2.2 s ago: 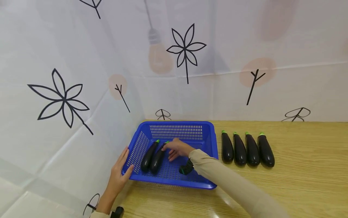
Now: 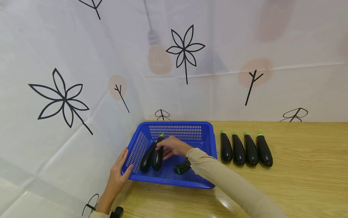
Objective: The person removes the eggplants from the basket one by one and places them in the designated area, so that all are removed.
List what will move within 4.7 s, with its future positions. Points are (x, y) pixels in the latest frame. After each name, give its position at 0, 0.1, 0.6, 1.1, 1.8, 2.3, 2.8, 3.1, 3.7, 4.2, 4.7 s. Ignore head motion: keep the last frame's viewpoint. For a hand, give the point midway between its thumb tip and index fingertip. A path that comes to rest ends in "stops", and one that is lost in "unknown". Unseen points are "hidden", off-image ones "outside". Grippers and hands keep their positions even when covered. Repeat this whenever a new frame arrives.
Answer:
dark purple eggplant with green stem: (158, 154) (158, 153) (162, 155) (166, 155) (175, 151) (187, 147) (197, 145) (201, 147) (211, 147) (217, 149) (222, 148)
right hand: (162, 150) (162, 150) (165, 151) (171, 149) (180, 143) (194, 138) (204, 136) (209, 137) (219, 137) (226, 138) (230, 138)

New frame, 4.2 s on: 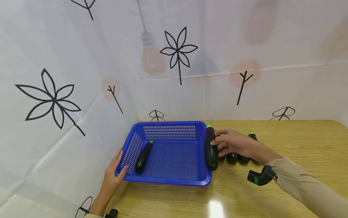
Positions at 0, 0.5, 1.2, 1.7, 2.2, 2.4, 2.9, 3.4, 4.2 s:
dark purple eggplant with green stem: (210, 148) (215, 148) (225, 148) (231, 148) (241, 148) (244, 148) (249, 148) (253, 148) (259, 148)
right hand: (219, 138) (223, 138) (232, 138) (240, 137) (250, 136) (254, 137) (259, 138) (263, 138) (269, 139)

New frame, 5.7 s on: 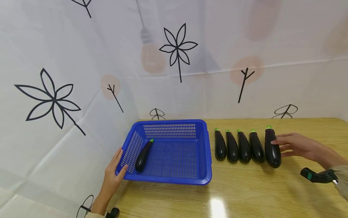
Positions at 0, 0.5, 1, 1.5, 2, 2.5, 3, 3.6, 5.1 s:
right hand: (280, 140) (281, 144) (277, 144) (277, 141) (273, 133) (257, 128) (241, 127) (220, 129) (177, 142)

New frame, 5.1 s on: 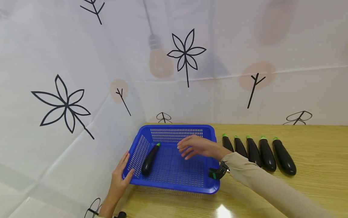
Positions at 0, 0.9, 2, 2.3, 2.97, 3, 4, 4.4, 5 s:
dark purple eggplant with green stem: (150, 160) (150, 160) (149, 159) (147, 159) (150, 156) (150, 155) (168, 150) (175, 150) (193, 150)
right hand: (183, 147) (169, 152) (152, 157) (150, 159) (151, 155) (152, 154) (171, 149) (179, 146) (197, 144)

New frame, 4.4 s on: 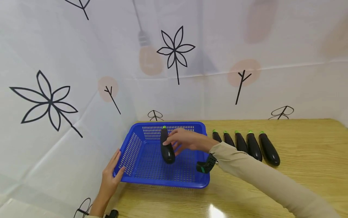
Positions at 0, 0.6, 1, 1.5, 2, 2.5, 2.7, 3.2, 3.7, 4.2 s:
dark purple eggplant with green stem: (166, 146) (183, 145) (192, 146) (203, 146) (214, 148) (223, 147) (228, 146) (236, 147) (244, 147) (251, 147)
right hand: (170, 142) (187, 140) (197, 140) (207, 139) (219, 140) (229, 138) (233, 138) (242, 138) (250, 140) (257, 139)

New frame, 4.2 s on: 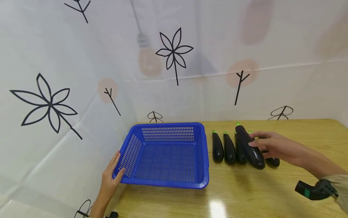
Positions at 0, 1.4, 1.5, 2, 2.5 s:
dark purple eggplant with green stem: (250, 147) (268, 147) (270, 148) (277, 149) (282, 149)
right hand: (256, 139) (273, 142) (275, 142) (282, 144) (286, 146)

